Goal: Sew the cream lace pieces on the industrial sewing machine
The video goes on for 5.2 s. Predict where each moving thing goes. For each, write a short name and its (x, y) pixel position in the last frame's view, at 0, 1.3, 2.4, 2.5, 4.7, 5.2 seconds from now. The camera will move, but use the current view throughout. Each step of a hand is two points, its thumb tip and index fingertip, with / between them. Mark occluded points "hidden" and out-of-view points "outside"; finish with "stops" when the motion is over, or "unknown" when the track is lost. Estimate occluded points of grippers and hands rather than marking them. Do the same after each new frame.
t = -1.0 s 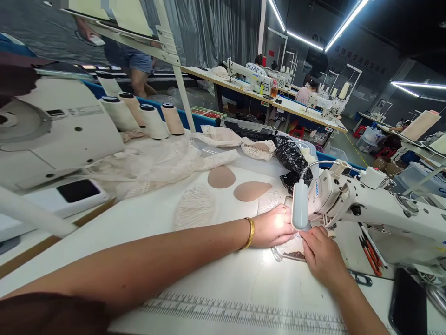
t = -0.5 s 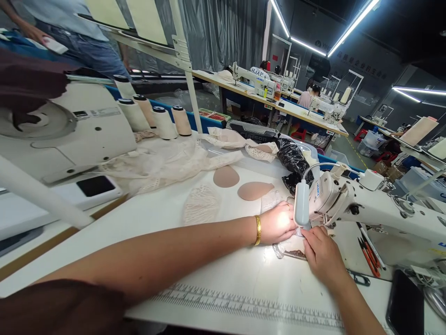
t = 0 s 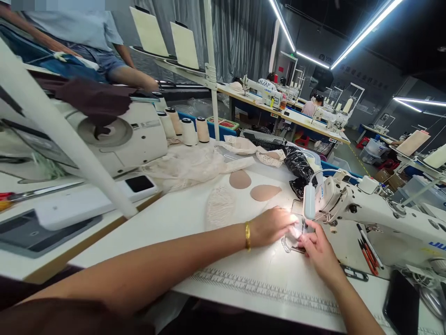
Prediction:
cream gathered lace cup piece: (294, 231) (283, 258) (297, 264) (297, 263) (305, 247) (309, 242)
right hand: (303, 235)/(302, 226) (297, 272)/(312, 251) (315, 244)/(302, 241) (315, 244)/(302, 240) (320, 243)/(309, 240) (322, 234)/(315, 231)

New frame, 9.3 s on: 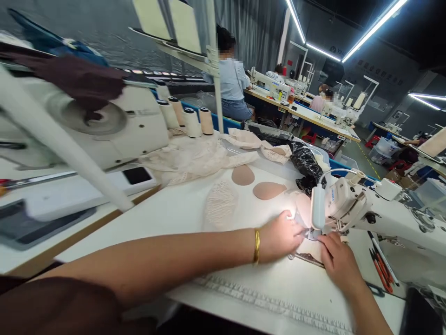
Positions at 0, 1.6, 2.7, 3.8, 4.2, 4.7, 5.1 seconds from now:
cream gathered lace cup piece: (221, 204) (221, 204) hidden (279, 223) (279, 223) (284, 221) (290, 222)
left hand: (299, 244)/(297, 247) (272, 193)/(267, 200) unknown
right hand: (328, 247)/(319, 241) (298, 233)/(294, 245) (309, 257)/(312, 241) (314, 250)/(305, 248) (315, 251)/(306, 250) (317, 252)/(309, 255) (318, 250)/(310, 252)

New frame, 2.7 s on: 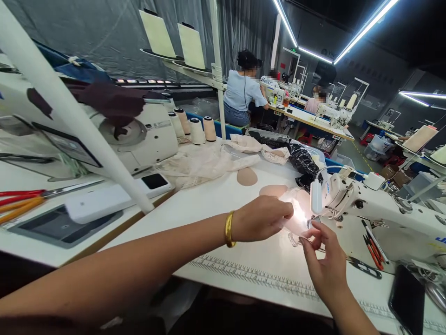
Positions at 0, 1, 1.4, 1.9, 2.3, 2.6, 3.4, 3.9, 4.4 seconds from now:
cream gathered lace cup piece: hidden (280, 215) (280, 216) (284, 214) (290, 214) (296, 220) (299, 224) (294, 211) (275, 245)
right hand: (307, 239)/(308, 225) (312, 237)/(303, 236) (312, 238)/(305, 238) (314, 239)/(307, 242) (315, 237)/(308, 240) (315, 235)/(309, 235) (315, 232)/(309, 231) (308, 231)/(308, 227) (290, 264)/(290, 250)

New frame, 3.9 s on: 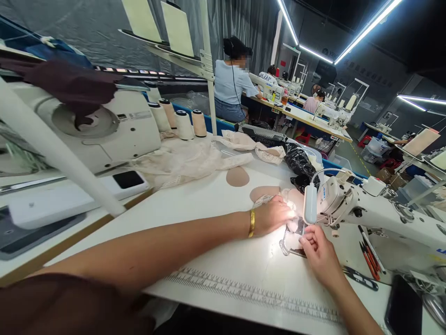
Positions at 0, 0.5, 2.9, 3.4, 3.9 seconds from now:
cream gathered lace cup piece: (287, 216) (265, 256) (287, 243) (289, 242) (286, 277)
left hand: (288, 220)/(293, 225) (274, 249)/(276, 242) (292, 227)/(295, 226) unknown
right hand: (302, 237)/(303, 233) (280, 279)/(281, 260) (294, 266)/(310, 240) (290, 268)/(308, 240) (305, 243)/(299, 247)

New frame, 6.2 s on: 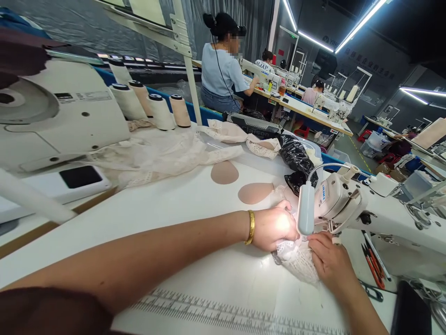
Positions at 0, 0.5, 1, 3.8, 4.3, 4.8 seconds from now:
cream gathered lace cup piece: (298, 258) (299, 248) (291, 239) (297, 241) stops
left hand: (284, 242)/(283, 247) (286, 233)/(289, 234) (283, 244)/(290, 234) unknown
right hand: (318, 249)/(307, 250) (324, 238)/(315, 230) (305, 255)/(302, 240) (321, 238)/(317, 236) (321, 240)/(317, 237) (320, 242)/(317, 237)

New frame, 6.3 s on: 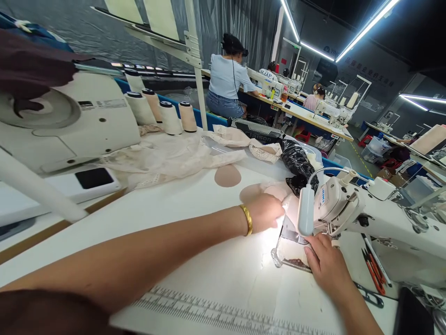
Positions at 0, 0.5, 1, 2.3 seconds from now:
cream gathered lace cup piece: hidden (275, 208) (271, 206) (171, 153)
cream gathered lace cup piece: hidden (286, 214) (280, 213) (159, 164)

